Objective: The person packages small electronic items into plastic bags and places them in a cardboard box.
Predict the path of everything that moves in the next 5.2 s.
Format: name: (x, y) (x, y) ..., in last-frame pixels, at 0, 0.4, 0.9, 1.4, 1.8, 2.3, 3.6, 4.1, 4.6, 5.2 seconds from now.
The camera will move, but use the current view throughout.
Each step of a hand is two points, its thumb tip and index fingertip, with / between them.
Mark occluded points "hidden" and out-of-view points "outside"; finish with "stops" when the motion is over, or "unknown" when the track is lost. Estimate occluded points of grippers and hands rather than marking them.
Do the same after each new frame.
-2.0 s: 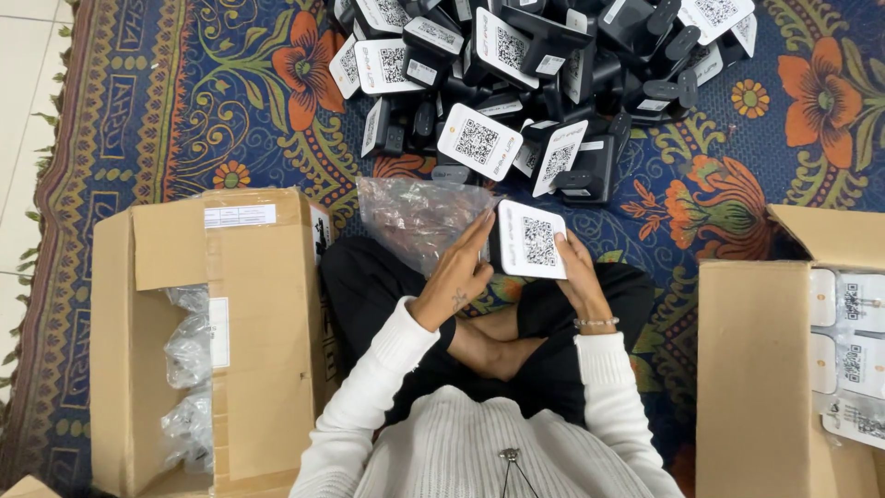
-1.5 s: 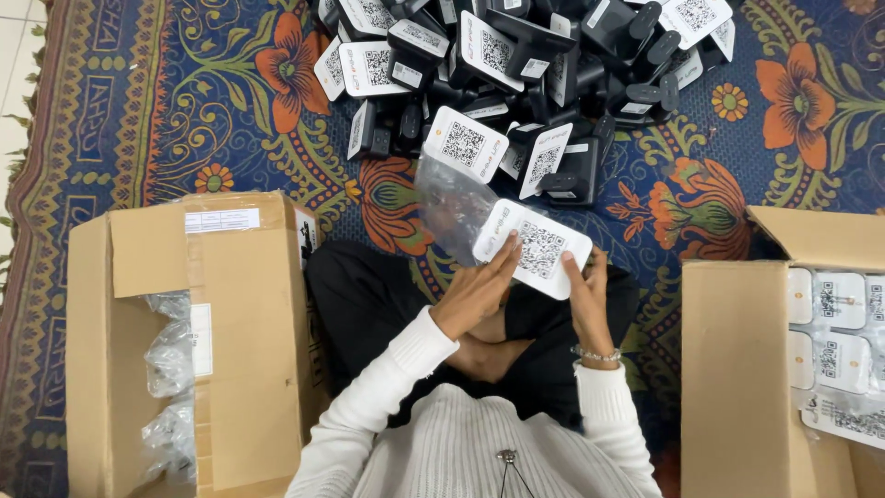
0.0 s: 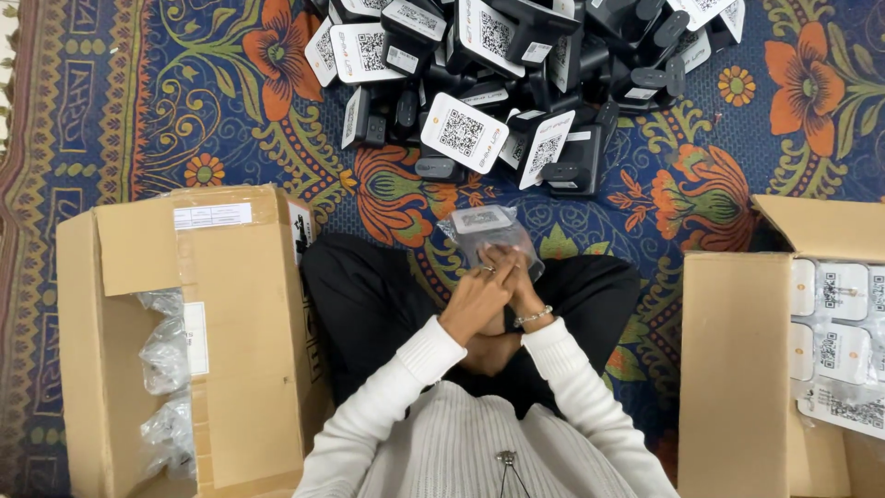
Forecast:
black QR code stand with white face: (487, 232) (486, 237) (497, 217) (501, 217) (485, 229) (483, 229) (483, 276) (650, 279) outside (806, 408)
clear plastic bag: (491, 242) (489, 251) (497, 219) (504, 214) (490, 224) (483, 229) (483, 276) (646, 273) outside (807, 409)
left hand: (498, 289)/(506, 271) (461, 271)/(462, 254) (441, 236)/(439, 234) (465, 230)/(460, 206) (461, 221)/(452, 218) (452, 238)/(473, 204) (460, 268)/(458, 257) (603, 288)/(610, 250) (578, 374)/(604, 349) (578, 371)/(599, 344)
right hand: (500, 253)/(488, 243) (513, 298)/(519, 253) (549, 223)/(550, 218) (536, 222)/(545, 203) (516, 217)/(528, 213) (513, 233)/(500, 197) (482, 279)/(488, 263) (641, 294)/(663, 273) (833, 485)/(854, 486) (769, 403)/(777, 403)

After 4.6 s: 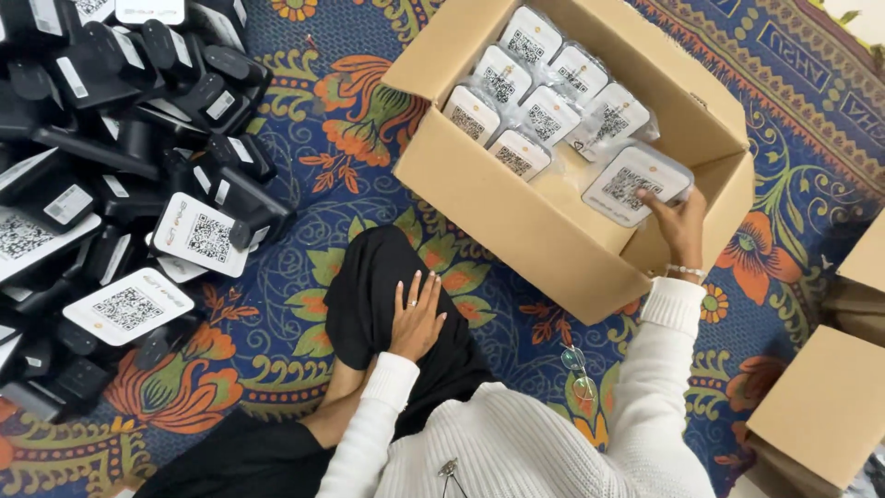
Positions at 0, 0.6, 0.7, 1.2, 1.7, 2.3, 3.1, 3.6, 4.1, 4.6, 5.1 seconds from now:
black QR code stand with white face: (636, 185) (581, 155) (582, 152) (590, 163) stops
clear plastic bag: (636, 185) (582, 154) (582, 152) (591, 165) stops
black QR code stand with white face: (253, 208) (253, 208) (253, 208) (253, 208) (253, 208) (281, 197) (292, 314) (320, 315) (306, 314) (279, 341) (279, 341)
left hand: (445, 315)/(437, 280) (442, 314)/(432, 280) (442, 313)/(432, 280) (436, 311)/(418, 279) (382, 316)/(347, 299) (378, 321)/(351, 308) (312, 330)/(271, 328) (308, 340)/(289, 328) (316, 309)/(300, 297) (266, 364)/(225, 365) outside
right hand: (642, 189)/(656, 171) (578, 162)/(586, 153) (579, 161)/(587, 150) (646, 120)/(699, 120) (330, 166)/(329, 145) (302, 211)/(311, 184) (291, 348)/(304, 337) (328, 349)/(317, 342) (337, 338)/(331, 326) (326, 338)/(314, 329) (326, 362)/(333, 357)

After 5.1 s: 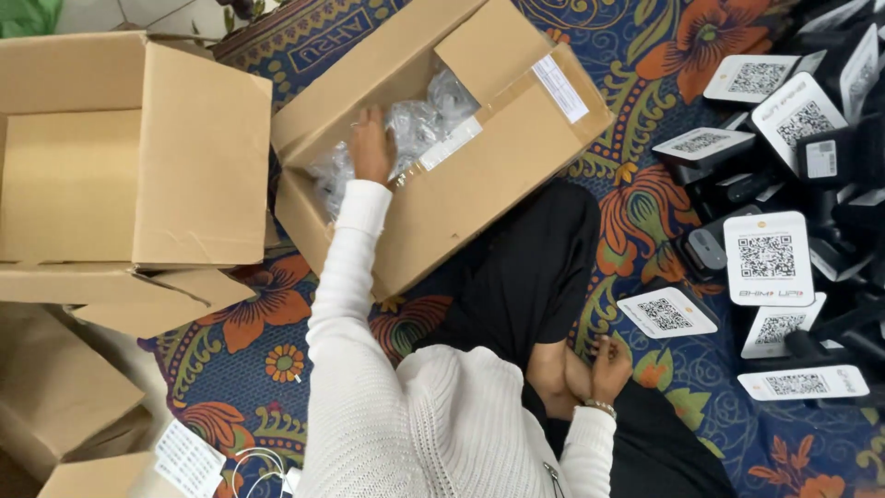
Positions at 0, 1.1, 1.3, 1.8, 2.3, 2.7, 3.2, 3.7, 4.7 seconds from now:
clear plastic bag: (404, 131) (412, 82) (533, 122) (736, 353) (699, 370) (703, 370) (687, 377) (710, 437) (702, 410)
left hand: (388, 130)/(381, 112) (358, 86)/(360, 86) (478, 111)/(480, 109) (706, 331)/(686, 322) (642, 299)/(635, 301) (658, 383)/(666, 381) (656, 384)/(666, 388) (665, 388)/(689, 363) (693, 345)/(698, 332)
right hand: (604, 335)/(600, 337) (605, 343)/(603, 343) (610, 338)/(607, 333) (715, 376)/(798, 393) (773, 477)/(803, 491) (756, 448)/(764, 433) (720, 426)/(727, 424) (798, 487)/(801, 497) (759, 451)/(767, 458)

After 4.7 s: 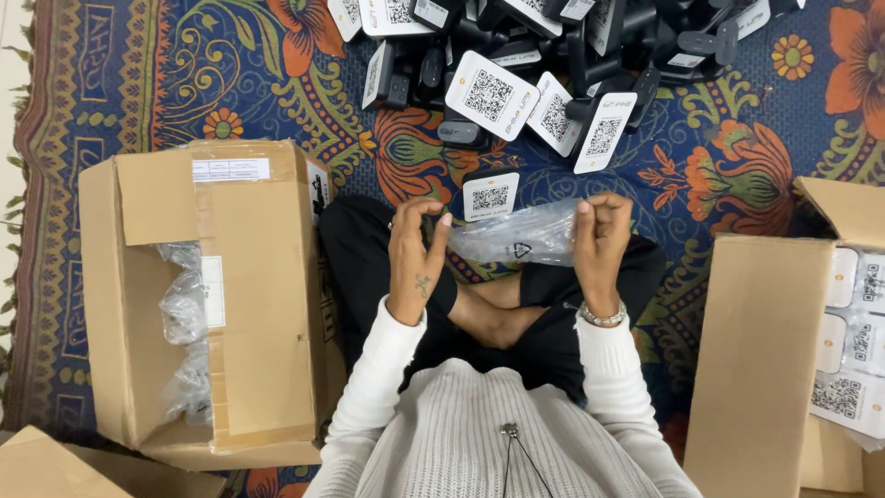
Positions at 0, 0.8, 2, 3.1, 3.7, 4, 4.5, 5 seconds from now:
clear plastic bag: (514, 235) (444, 224) (553, 261) (599, 234) (599, 254) (594, 258) (564, 255) (469, 189)
left hand: (444, 216)/(435, 206) (416, 221)/(426, 213) (444, 200)/(436, 201) (501, 269)/(511, 273) (498, 263)/(498, 259) (501, 276)/(506, 249) (480, 249)/(479, 228) (381, 227)/(368, 192)
right hand: (584, 205)/(594, 202) (540, 200)/(535, 179) (644, 224)/(644, 218) (665, 274)/(666, 274) (666, 298)/(666, 298) (662, 268)/(652, 269) (656, 237)/(652, 240) (568, 189)/(560, 195)

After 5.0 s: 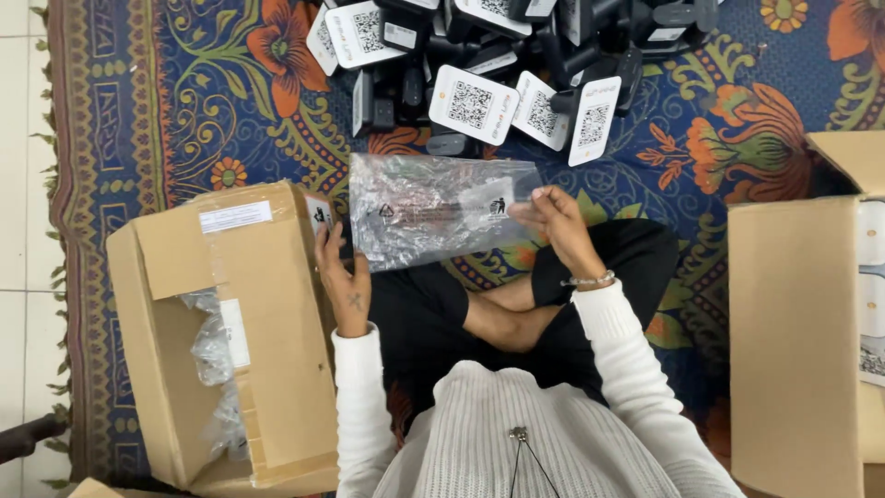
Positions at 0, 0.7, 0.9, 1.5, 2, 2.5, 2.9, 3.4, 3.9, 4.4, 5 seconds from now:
black QR code stand with white face: (487, 202) (487, 202) (487, 202) (487, 202) (589, 219) (524, 219) (500, 257) (479, 237) (489, 223) (489, 221) (500, 218)
clear plastic bag: (440, 208) (417, 167) (428, 166) (452, 190) (446, 207) (445, 212) (466, 240) (485, 236) (508, 234) (505, 231) (505, 213)
left hand: (361, 254)/(344, 224) (450, 216)/(447, 209) (445, 214)/(441, 200) (445, 221)/(442, 174) (461, 236)/(461, 186) (472, 251)/(470, 194) (512, 272)/(518, 217) (528, 290)/(553, 240) (527, 292)/(552, 248) (507, 283)/(522, 257) (456, 243)/(456, 240)
right hand: (538, 193)/(532, 200) (465, 202)/(459, 199) (453, 189)/(443, 180) (502, 212)/(487, 191) (631, 224)/(613, 223) (557, 222)/(546, 217) (525, 258)/(545, 235) (537, 255)/(530, 242) (519, 255)/(512, 239) (528, 250)/(522, 246) (557, 198)/(568, 196)

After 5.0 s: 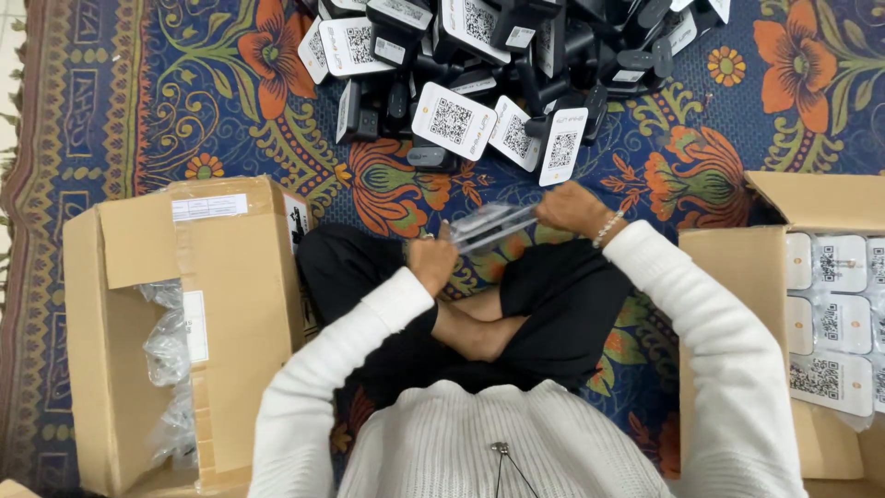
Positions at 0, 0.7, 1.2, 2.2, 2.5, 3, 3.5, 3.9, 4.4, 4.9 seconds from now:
black QR code stand with white face: (491, 227) (494, 224) (495, 227) (463, 236) (446, 240) (582, 265) (870, 462) (793, 395) (771, 381) (826, 390)
clear plastic bag: (491, 227) (495, 222) (495, 230) (463, 234) (446, 240) (580, 261) (873, 462) (795, 395) (772, 381) (829, 391)
left hand: (443, 254)/(443, 251) (466, 234)/(461, 226) (457, 235)/(490, 192) (453, 255)/(454, 217) (439, 244)/(421, 231) (522, 275)/(521, 262) (571, 337)/(580, 316) (567, 333)/(575, 312) (562, 330)/(572, 309) (551, 319)/(542, 277)
right hand: (540, 215)/(550, 215) (528, 229)/(541, 224) (518, 230)/(506, 198) (461, 250)/(460, 229) (446, 240)/(449, 220) (594, 268)/(603, 257) outside (791, 405)/(800, 404) (751, 392)/(765, 388) (709, 242)/(727, 229)

